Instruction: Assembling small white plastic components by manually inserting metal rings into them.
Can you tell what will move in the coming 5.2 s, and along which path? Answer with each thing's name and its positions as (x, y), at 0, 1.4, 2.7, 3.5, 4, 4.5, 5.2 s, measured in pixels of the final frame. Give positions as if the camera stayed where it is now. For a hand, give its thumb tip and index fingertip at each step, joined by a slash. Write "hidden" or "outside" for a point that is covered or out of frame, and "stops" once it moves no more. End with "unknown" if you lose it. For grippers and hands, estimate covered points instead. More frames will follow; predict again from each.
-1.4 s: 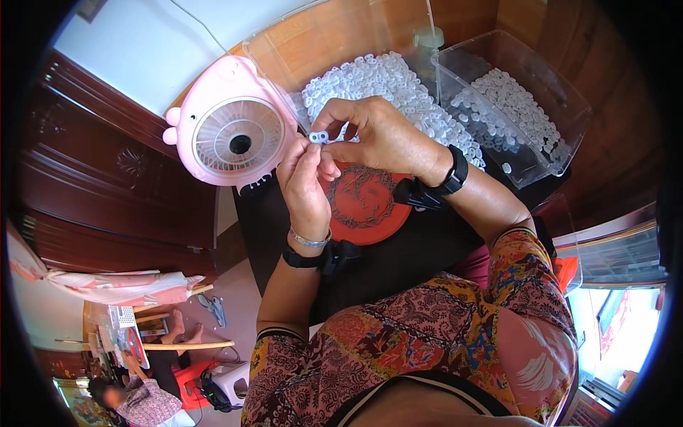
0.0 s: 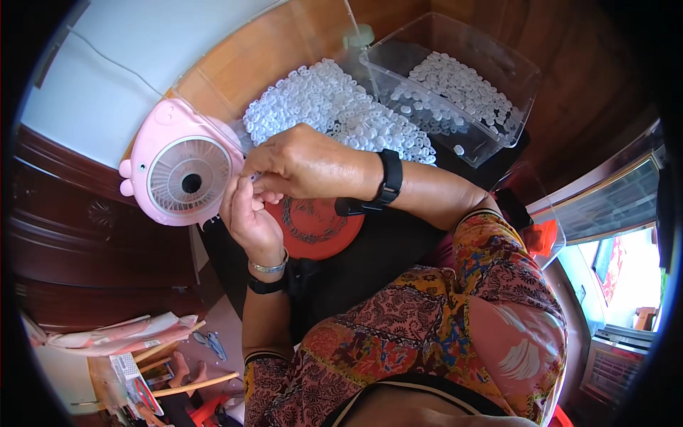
small white plastic insert: hidden hidden (259, 172) (246, 177) (250, 184) (251, 193) (236, 194)
left hand: (237, 180)/(259, 175) (220, 185)/(242, 183) (258, 173)/(266, 180) (240, 180)/(250, 176) (248, 186)/(258, 181) (247, 192)/(257, 190) (237, 198)/(246, 196)
right hand: (263, 184)/(253, 174) (311, 146)/(310, 140) (259, 171)/(252, 166) (253, 182)/(253, 177) (261, 187)/(258, 183) (263, 196)/(259, 190) (301, 216)/(301, 213)

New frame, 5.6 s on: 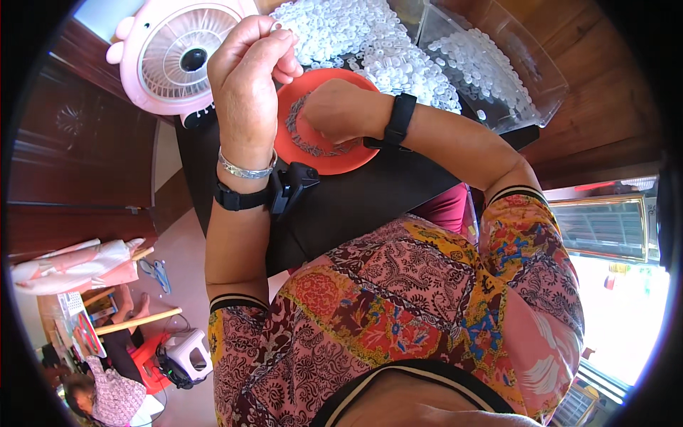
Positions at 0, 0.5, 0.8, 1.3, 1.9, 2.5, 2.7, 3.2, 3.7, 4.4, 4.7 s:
small white plastic insert: (277, 28) (332, 20) (351, 61) (364, 87) (363, 90) (361, 97) (364, 97) (353, 88) (353, 88) (356, 90) (358, 90)
white oval plastic shell: hidden hidden hidden hidden hidden hidden hidden hidden (388, 64) (364, 89) (369, 85)
tiny metal pin: hidden hidden (374, 53) (367, 74) (367, 80) hidden hidden hidden hidden hidden hidden
left hand: (277, 32)/(292, 43) (329, 24)/(335, 39) (349, 60)/(356, 73) (363, 86)/(365, 100) (362, 93)/(364, 105) (362, 98)/(359, 113) (368, 99)/(366, 113) (353, 89)/(353, 103) (349, 89)/(356, 102) (350, 90)/(363, 101) (354, 89)/(363, 100)
right hand: (328, 126)/(328, 121) (361, 94)/(356, 88) (386, 55)/(376, 58) (377, 77)/(369, 87) (375, 80)/(368, 92) (372, 93)/(374, 94) (376, 97)/(377, 95) (408, 67)/(412, 64) (395, 59)/(384, 63) (371, 87)/(362, 81) (377, 84)/(371, 83)

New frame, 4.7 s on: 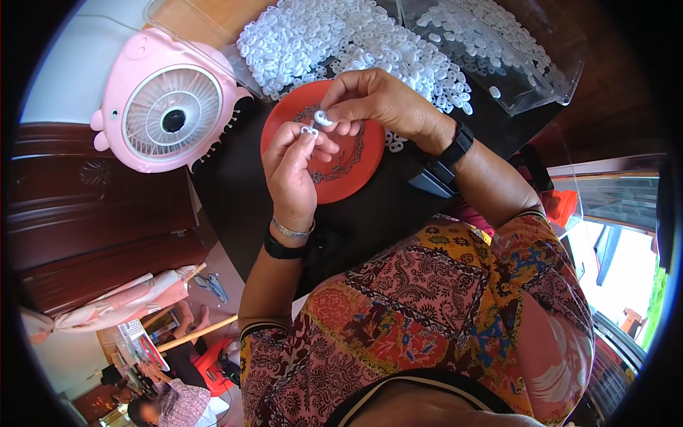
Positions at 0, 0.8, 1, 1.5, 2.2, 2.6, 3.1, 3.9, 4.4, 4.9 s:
small white plastic insert: (309, 130) (313, 131) (314, 132) (315, 127) (318, 136) (322, 136) (342, 118) hidden hidden hidden
white oval plastic shell: (323, 117) (319, 118) (315, 126) (315, 126) (318, 135) (322, 135) (342, 117) hidden hidden hidden
left hand: (304, 132)/(318, 139) (312, 133)/(318, 145) (312, 135)/(320, 146) (305, 131)/(321, 134) (304, 133)/(320, 134) (308, 135)/(324, 138) (328, 119)/(344, 119) (349, 138)/(359, 148) (335, 175)/(348, 182) (316, 164)/(331, 170)
right hand: (330, 115)/(325, 113) (327, 119)/(320, 113) (324, 125)/(318, 119) (326, 140)/(318, 122) (324, 151)/(310, 130) (325, 146)/(313, 130) (348, 128)/(341, 113) (455, 118)/(457, 106) (400, 90)/(400, 83) (385, 106)/(378, 95)

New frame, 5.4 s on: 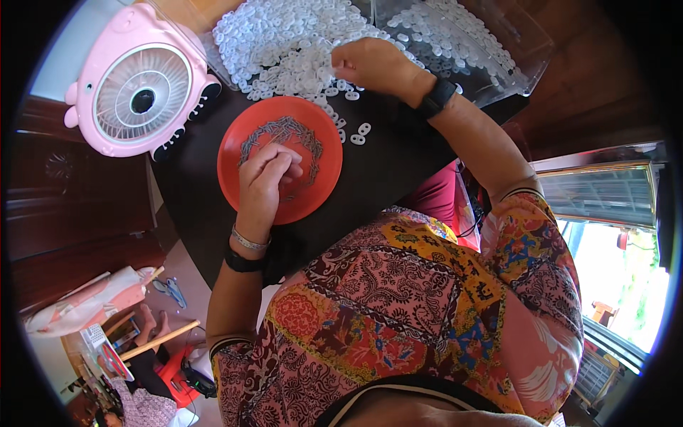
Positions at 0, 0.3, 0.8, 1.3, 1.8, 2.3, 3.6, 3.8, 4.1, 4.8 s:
small white plastic insert: hidden hidden hidden (253, 157) (250, 169) (225, 162) (225, 159) (221, 158) (223, 160) (227, 162)
left hand: (282, 154)/(297, 162) (272, 159)/(286, 164) (256, 159)/(271, 163) (251, 161)/(267, 161) (248, 171)/(262, 179) (223, 165)/(236, 169) stops
right hand: (339, 76)/(338, 66) (343, 92)/(344, 86) (327, 116)/(329, 110) (261, 158)/(263, 154) (262, 169)/(260, 163) (280, 186)/(281, 181) (281, 165)/(275, 163) (281, 162)/(272, 155) (285, 175)/(285, 167) (281, 171)/(282, 164)

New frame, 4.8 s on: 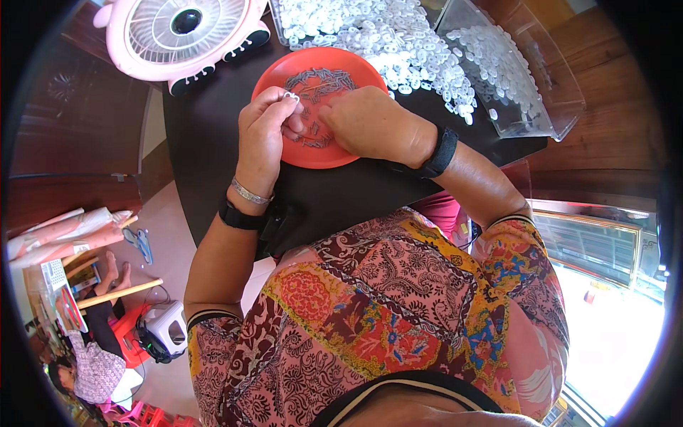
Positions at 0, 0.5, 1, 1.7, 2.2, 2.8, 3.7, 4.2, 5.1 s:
small white plastic insert: (291, 96) (297, 92) (282, 81) (298, 76) (314, 98) (315, 97) (302, 101) (287, 106) (280, 103)
left hand: (288, 98)/(298, 108) (295, 94)/(308, 106) (282, 84)/(297, 94) (294, 79)/(308, 85) (312, 103)/(324, 110) (312, 99)/(323, 108) (301, 102)/(312, 113) (286, 109)/(295, 118) (278, 104)/(290, 113)
right hand: (338, 128)/(339, 122) (327, 84)/(320, 84) (336, 87)/(328, 80) (353, 81)/(346, 72) (348, 120)/(340, 114) (364, 94)/(356, 85) (347, 109)/(342, 101) (332, 123)/(334, 117) (326, 124)/(321, 116)

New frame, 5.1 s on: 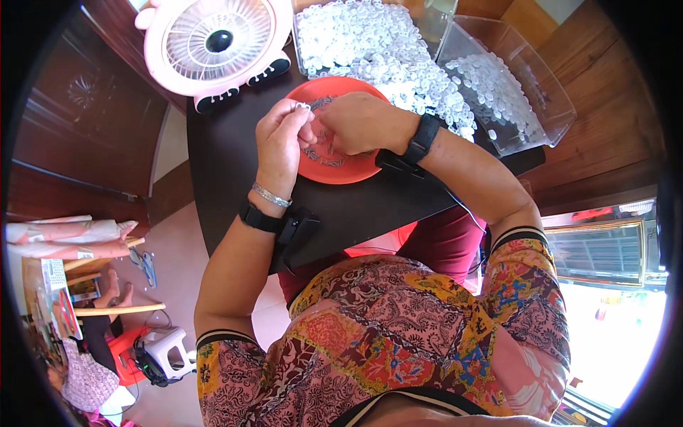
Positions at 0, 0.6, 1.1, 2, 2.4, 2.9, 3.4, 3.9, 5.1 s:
small white plastic insert: (303, 107) (319, 99) (340, 104) (348, 122) (422, 121) (390, 108) (339, 112) (350, 118) (344, 108)
tiny metal pin: hidden hidden (350, 91) hidden hidden (398, 92) (341, 101) (348, 111) hidden
left hand: (301, 107)/(311, 117) (319, 100)/(328, 111) (339, 105)/(347, 116) (351, 121)/(358, 123) (421, 118)/(424, 126) (389, 110)/(392, 121) (338, 115)/(344, 125) (349, 120)/(353, 126) (343, 110)/(350, 124)
right hand: (341, 134)/(337, 127) (352, 92)/(349, 90) (358, 85)/(353, 98) (369, 110)/(363, 113) (433, 113)/(426, 113) (402, 89)/(401, 104) (344, 95)/(347, 110) (351, 107)/(358, 109) (394, 65)/(392, 64)

